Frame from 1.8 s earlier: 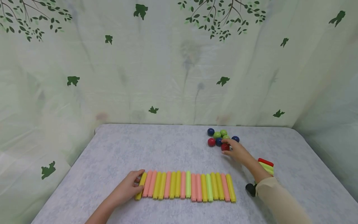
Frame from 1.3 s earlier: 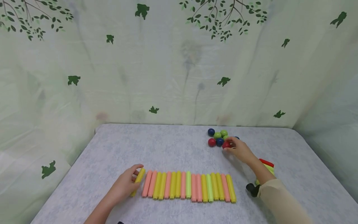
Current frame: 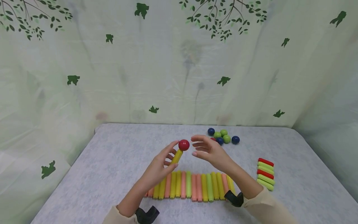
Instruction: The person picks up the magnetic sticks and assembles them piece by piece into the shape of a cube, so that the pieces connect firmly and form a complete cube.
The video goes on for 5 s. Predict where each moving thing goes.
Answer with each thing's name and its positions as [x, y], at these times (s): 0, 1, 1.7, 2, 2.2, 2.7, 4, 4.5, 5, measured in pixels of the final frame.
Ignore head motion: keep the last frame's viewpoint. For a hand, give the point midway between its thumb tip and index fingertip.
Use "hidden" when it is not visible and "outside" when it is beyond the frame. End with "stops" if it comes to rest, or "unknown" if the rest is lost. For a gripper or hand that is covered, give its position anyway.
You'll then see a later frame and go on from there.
long yellow magnetic stick: [176, 159] [172, 159] [174, 160] [175, 162] [176, 163] [175, 168] [168, 165] [168, 165] [171, 168]
red magnetic ball: [184, 145] [172, 140] [175, 142] [177, 144] [177, 144] [176, 148] [165, 144] [166, 144] [167, 149]
long yellow magnetic stick: [231, 185] [233, 183] [202, 147] [196, 146] [196, 146] [195, 148] [185, 142] [185, 142] [186, 145]
red magnetic ball: [213, 139] [213, 139] hidden hidden hidden hidden [209, 141] [204, 140] [205, 140]
left hand: [174, 153] [166, 149] [169, 151] [171, 152] [172, 151] [178, 145] [168, 141] [169, 141] [173, 147]
right hand: [187, 146] [224, 181] [196, 148] [190, 147] [190, 147] [190, 148] [203, 140] [200, 139] [204, 143]

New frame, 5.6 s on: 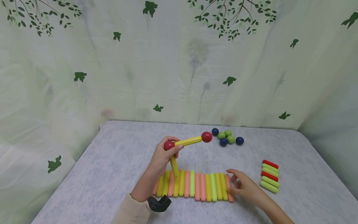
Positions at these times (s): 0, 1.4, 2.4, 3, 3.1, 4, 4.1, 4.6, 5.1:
long yellow magnetic stick: [174, 165] [188, 162] [197, 160] [197, 160] [197, 159] [196, 158] [196, 158] [195, 155] [189, 156]
red magnetic ball: [169, 146] [173, 149] [182, 161] [182, 160] [182, 160] [182, 159] [182, 160] [181, 159] [175, 157]
long yellow magnetic stick: [189, 141] [189, 138] [186, 145] [185, 147] [185, 147] [183, 146] [184, 146] [181, 144] [177, 144]
red magnetic ball: [206, 137] [202, 128] [190, 130] [189, 129] [187, 129] [185, 129] [185, 129] [181, 128] [179, 130]
long pink magnetic stick: [229, 188] [215, 138] [204, 132] [204, 132] [203, 131] [201, 130] [200, 130] [195, 129] [192, 133]
blue magnetic ball: [223, 142] [223, 142] [223, 142] [223, 142] [223, 142] [220, 132] [217, 131] [210, 131] [205, 136]
left hand: [175, 143] [177, 144] [181, 150] [189, 128] [188, 127] [185, 126] [185, 126] [177, 126] [172, 132]
right hand: [221, 180] [208, 138] [197, 132] [200, 130] [204, 130] [213, 131] [212, 129] [205, 129] [201, 136]

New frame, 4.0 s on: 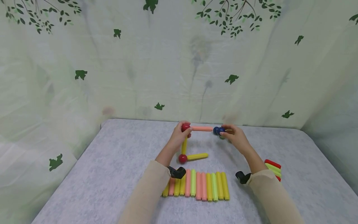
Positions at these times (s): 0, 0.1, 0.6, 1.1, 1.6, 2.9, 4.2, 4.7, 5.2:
red magnetic ball: [183, 159] [183, 159] [182, 158] [176, 156] [175, 158] hidden hidden hidden hidden
red magnetic ball: [186, 128] [186, 128] [182, 127] [180, 129] [180, 134] stops
long pink magnetic stick: [202, 129] [202, 129] [197, 128] [193, 132] [193, 136] stops
blue magnetic ball: [222, 131] [218, 130] [211, 130] [207, 135] [206, 138] stops
blue magnetic ball: [216, 131] hidden hidden hidden hidden [216, 132] [208, 160] stops
long yellow magnetic stick: [225, 186] [225, 186] [225, 186] [225, 186] [225, 186] [225, 186] [225, 186] [223, 158] [211, 145]
left hand: [186, 125] [186, 125] [178, 125] [173, 131] [174, 135] [187, 155] [188, 158] stops
right hand: [215, 130] [213, 128] [206, 128] [202, 135] [206, 131] [210, 131] [214, 177] [215, 149] [206, 137]

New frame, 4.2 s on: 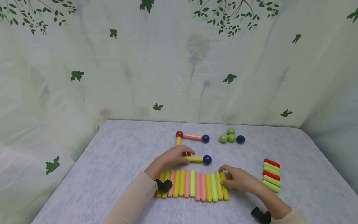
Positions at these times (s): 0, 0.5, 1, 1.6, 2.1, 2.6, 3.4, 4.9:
long yellow magnetic stick: [224, 186] [222, 158] [210, 145] [207, 147] [207, 149] [209, 146] [209, 142] [209, 142]
long pink magnetic stick: hidden hidden hidden hidden hidden hidden [150, 182] [153, 160]
short lime green magnetic stick: [271, 186] [271, 186] [271, 186] [271, 186] [271, 186] [271, 186] [271, 186] [231, 154]
left hand: [187, 158] [187, 159] [187, 159] [187, 160] [186, 156] [177, 146] [151, 153] [147, 154]
right hand: [213, 177] [214, 149] [205, 137] [202, 138] [201, 139] [203, 137] [240, 148] [223, 153]

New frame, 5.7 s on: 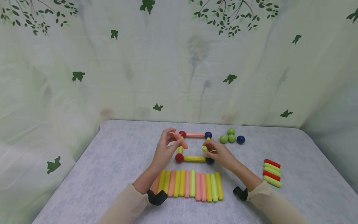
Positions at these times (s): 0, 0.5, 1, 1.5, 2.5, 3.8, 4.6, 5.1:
long pink magnetic stick: [180, 140] [192, 140] [187, 138] [190, 143] [189, 137] [191, 143] stops
long pink magnetic stick: [155, 187] [155, 187] [155, 187] [155, 187] [155, 187] [155, 187] [156, 183] [157, 163]
left hand: [174, 135] [183, 135] [184, 133] [186, 142] [179, 135] [168, 139] [156, 174] [155, 154]
right hand: [198, 149] [195, 151] [196, 151] [196, 151] [187, 140] [204, 133] [235, 138] [235, 131]

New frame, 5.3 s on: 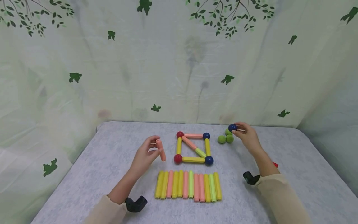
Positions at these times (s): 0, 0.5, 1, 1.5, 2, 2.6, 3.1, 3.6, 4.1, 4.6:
long pink magnetic stick: [161, 150] [177, 147] [178, 148] stops
blue magnetic ball: [233, 128] [208, 129] [182, 135] [178, 136] [178, 136] [177, 137] stops
long yellow magnetic stick: [218, 187] [218, 187] [218, 187] [218, 187] [218, 187] [220, 183] [208, 150] [195, 140] [195, 140] [193, 138]
left hand: [157, 144] [172, 142] [173, 139] [174, 139] [174, 138] [173, 137] [174, 138] [174, 138] [181, 138] [179, 138]
right hand: [228, 127] [204, 128] [178, 134] [181, 136] [207, 164] [209, 177] [201, 151] [188, 141] [189, 141] [213, 133]

